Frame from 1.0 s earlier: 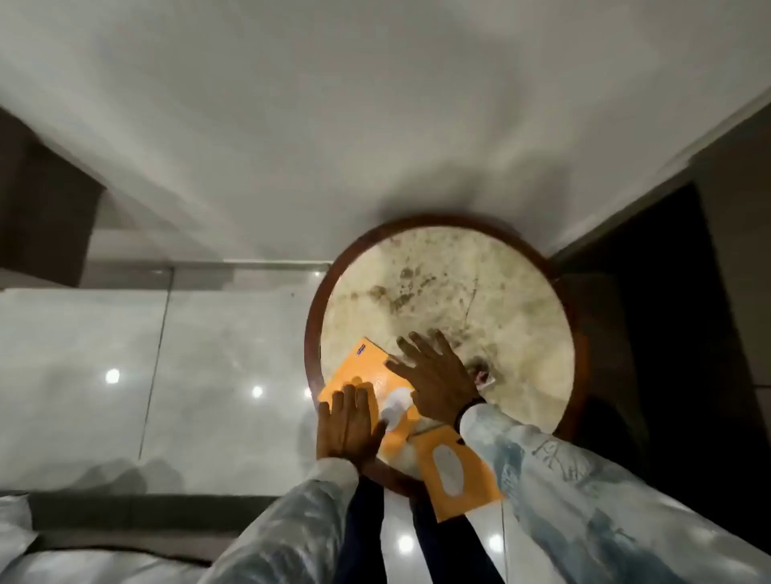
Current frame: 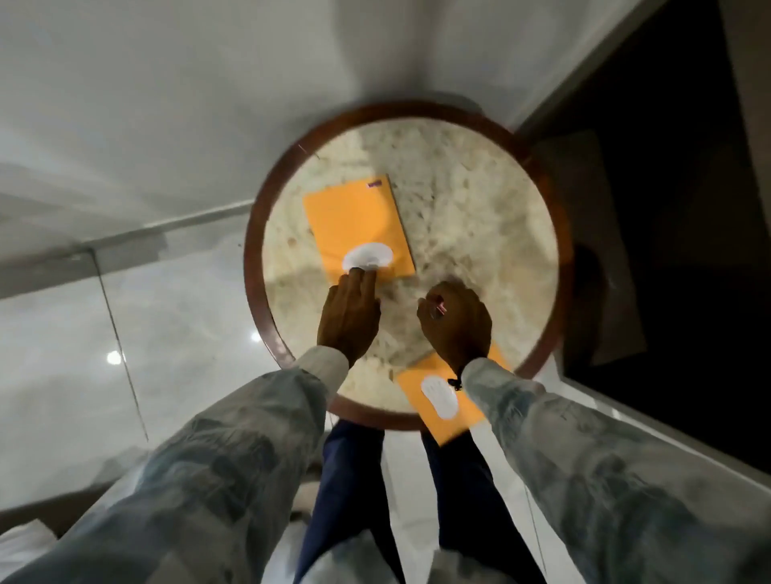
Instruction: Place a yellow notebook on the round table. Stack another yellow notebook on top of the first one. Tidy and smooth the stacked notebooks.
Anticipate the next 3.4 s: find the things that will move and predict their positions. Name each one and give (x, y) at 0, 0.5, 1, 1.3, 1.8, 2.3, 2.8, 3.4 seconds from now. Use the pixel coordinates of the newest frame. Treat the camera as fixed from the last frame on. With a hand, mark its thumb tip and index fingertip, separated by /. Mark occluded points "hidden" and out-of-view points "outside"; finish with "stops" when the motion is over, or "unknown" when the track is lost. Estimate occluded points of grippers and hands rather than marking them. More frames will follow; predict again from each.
yellow notebook: (359, 230) (331, 215) (331, 215) (350, 204) (387, 184) hidden hidden hidden
yellow notebook: (449, 393) (471, 383) (377, 238) (353, 227) (375, 195) (371, 225) (373, 233) (372, 231)
small red and black box: (440, 308) (441, 303) (441, 303) (441, 303) (441, 303) (441, 303) (441, 303) (455, 259)
left hand: (372, 307)/(369, 277) (444, 377)/(432, 356) (355, 252)/(333, 247) (342, 243)/(313, 233) (333, 217)/(323, 204) (353, 244)/(329, 226) (345, 234)/(323, 228) (395, 254)/(371, 217)
right hand: (424, 305)/(430, 303) (472, 399)/(489, 410) (402, 241)/(413, 229) (380, 226)/(393, 218) (395, 193)/(401, 170) (394, 222)/(412, 198) (406, 226)/(425, 211) (443, 264)/(468, 255)

